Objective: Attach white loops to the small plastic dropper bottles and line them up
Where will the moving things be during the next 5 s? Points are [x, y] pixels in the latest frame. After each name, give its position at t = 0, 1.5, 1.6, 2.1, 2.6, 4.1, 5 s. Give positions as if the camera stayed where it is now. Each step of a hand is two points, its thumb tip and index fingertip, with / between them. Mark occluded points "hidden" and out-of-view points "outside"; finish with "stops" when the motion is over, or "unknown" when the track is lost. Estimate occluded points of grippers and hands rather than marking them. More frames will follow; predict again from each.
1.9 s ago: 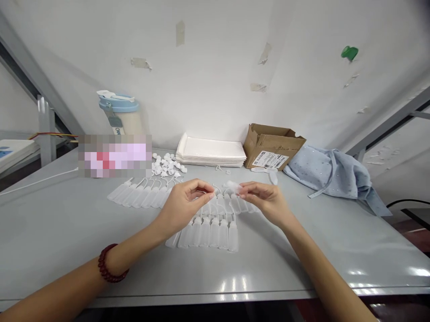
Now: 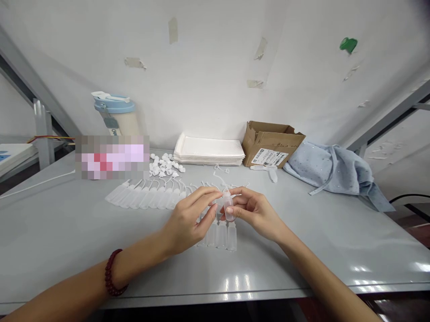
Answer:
small translucent dropper bottle: [228, 207] [230, 211] [230, 213] [236, 225] [241, 238] [240, 235] [241, 234]
thin white plastic loop: [220, 181] [225, 183] [226, 183] hidden hidden hidden [234, 211]
left hand: [214, 206]/[228, 196] [228, 224]/[233, 200] [228, 224]/[234, 202] [238, 243]/[243, 220] [243, 250]/[244, 231] [238, 252]/[241, 224] [221, 189]/[218, 190]
right hand: [227, 209]/[226, 197] [230, 208]/[237, 202] [232, 209]/[237, 202] [243, 202]/[252, 220] [246, 217]/[250, 221] [245, 219]/[240, 223] [263, 179]/[264, 193]

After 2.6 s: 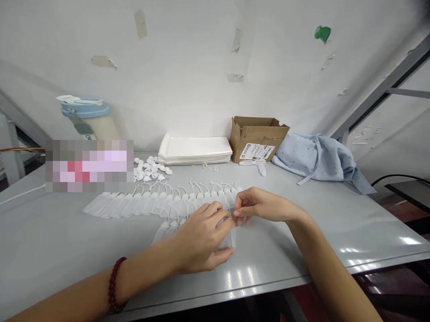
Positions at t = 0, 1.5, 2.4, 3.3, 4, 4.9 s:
small translucent dropper bottle: [261, 168] [261, 168] [261, 168] hidden [214, 204] [207, 202]
left hand: [232, 248]/[233, 229] [227, 250]/[229, 222] [207, 189]/[204, 190] [223, 178]/[222, 171] [189, 195]/[192, 197] [199, 202]/[206, 201]
right hand: [232, 214]/[238, 218] [232, 216]/[228, 222] [248, 175]/[251, 189] [262, 175]/[256, 172] [213, 207]/[214, 199] [211, 204]/[214, 197]

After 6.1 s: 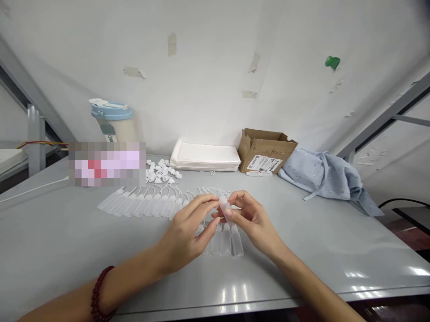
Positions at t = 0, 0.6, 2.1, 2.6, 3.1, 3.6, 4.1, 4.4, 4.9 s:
small translucent dropper bottle: [226, 209] [228, 208] [248, 243] stops
thin white plastic loop: [219, 192] [218, 187] hidden hidden [240, 218] [240, 218] [240, 218] [240, 218] hidden
thin white plastic loop: hidden hidden hidden hidden hidden [214, 173] [205, 173] [178, 181] [202, 209]
left hand: [215, 218]/[225, 206] [221, 222]/[230, 204] [244, 252]/[251, 240] [246, 255]/[249, 242] [222, 198]/[222, 201] [217, 176]/[217, 176] [207, 173]/[211, 174] [188, 180]/[187, 182] [199, 210]/[206, 213]
right hand: [227, 208]/[230, 204] [228, 208]/[226, 200] [243, 199]/[249, 213] [242, 207]/[252, 221] [248, 199]/[266, 215] [265, 182]/[264, 174] [265, 182]/[261, 172] [270, 181]/[260, 173] [270, 181]/[264, 176]

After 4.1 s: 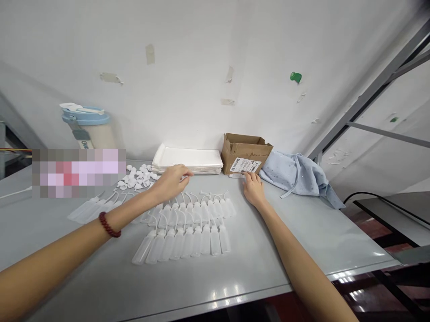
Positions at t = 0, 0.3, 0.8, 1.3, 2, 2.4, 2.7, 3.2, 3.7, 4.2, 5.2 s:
small translucent dropper bottle: hidden hidden [249, 180] [249, 179] [194, 210] [197, 212] [199, 215] [203, 208] [203, 210] [213, 210] [232, 243]
thin white plastic loop: [186, 177] [157, 186] [182, 212] [190, 223] [185, 210] [188, 209] [191, 211] [199, 197] [197, 188] [208, 182] hidden
left hand: [187, 177]/[192, 178] [167, 185]/[167, 186] [176, 214]/[184, 216] [181, 225]/[190, 229] [179, 211]/[185, 210] [178, 215]/[187, 216] [180, 225]/[190, 222] [185, 230]/[198, 224] [188, 224]/[198, 212] [215, 216]/[216, 202] [235, 250]/[231, 237]
right hand: [246, 183]/[242, 174] [250, 182]/[242, 175] [251, 183]/[246, 177] [246, 179]/[245, 174] [195, 221]/[187, 208] [196, 220]/[187, 208] [195, 221]/[189, 210] [199, 213]/[198, 201] [195, 212]/[207, 207] [205, 204]/[218, 201] [237, 178]/[235, 186]

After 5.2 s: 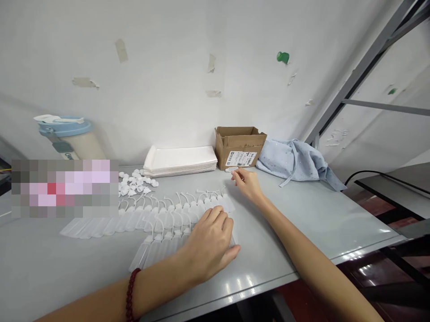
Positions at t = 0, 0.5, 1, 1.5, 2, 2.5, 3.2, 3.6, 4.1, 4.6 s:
small translucent dropper bottle: [230, 169] [232, 170] [231, 170] [231, 170] [232, 172] [231, 174] [179, 203] [178, 206] [174, 212] [189, 190]
thin white plastic loop: hidden hidden hidden hidden hidden [125, 180] [157, 199] [161, 195] [169, 201] [183, 166]
left hand: [236, 245]/[231, 233] [235, 248]/[230, 235] [147, 186]/[150, 190] [133, 192]/[136, 195] [140, 188]/[149, 185] [134, 177]/[140, 178] [166, 201]/[170, 199] [167, 203]/[174, 205] [172, 212]/[170, 213] [117, 181]/[124, 182]
right hand: [233, 172]/[232, 180] [236, 173]/[230, 167] [237, 176]/[229, 169] [237, 174]/[230, 169] [239, 174]/[230, 170] [234, 176]/[228, 173] [186, 205]/[174, 201] [184, 212]/[170, 204] [176, 217]/[164, 208] [193, 186]/[183, 183]

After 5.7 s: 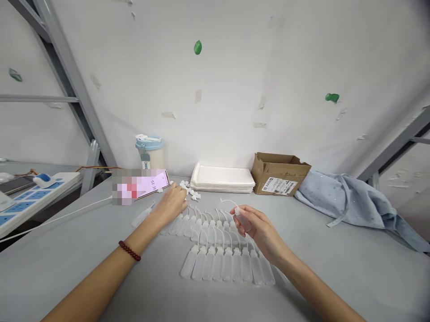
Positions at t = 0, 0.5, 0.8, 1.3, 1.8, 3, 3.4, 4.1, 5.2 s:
small translucent dropper bottle: [243, 219] [237, 222] [238, 224] [234, 224] [232, 227] [230, 233] [234, 235] [238, 240] [233, 224]
thin white plastic loop: [228, 201] [223, 205] [223, 205] [221, 207] [223, 212] [219, 230] [222, 231] [223, 235] [221, 212]
small white bottle cap: [183, 193] [223, 220] [226, 222] [221, 218] [223, 218] [225, 231] [229, 234] [230, 237] [222, 225]
left hand: [184, 199]/[186, 203] [223, 219]/[222, 220] [229, 225]/[231, 223] [227, 220]/[226, 223] [225, 213]/[227, 224] [229, 232]/[234, 233] [226, 234]/[232, 235] [231, 241]/[232, 238] [222, 216]/[221, 229]
right hand: [240, 208]/[232, 216] [234, 214]/[230, 227] [235, 213]/[230, 227] [232, 215]/[230, 228] [231, 221]/[229, 235] [230, 225]/[230, 243] [231, 223]/[235, 242] [230, 219]/[237, 240] [233, 224]/[227, 226]

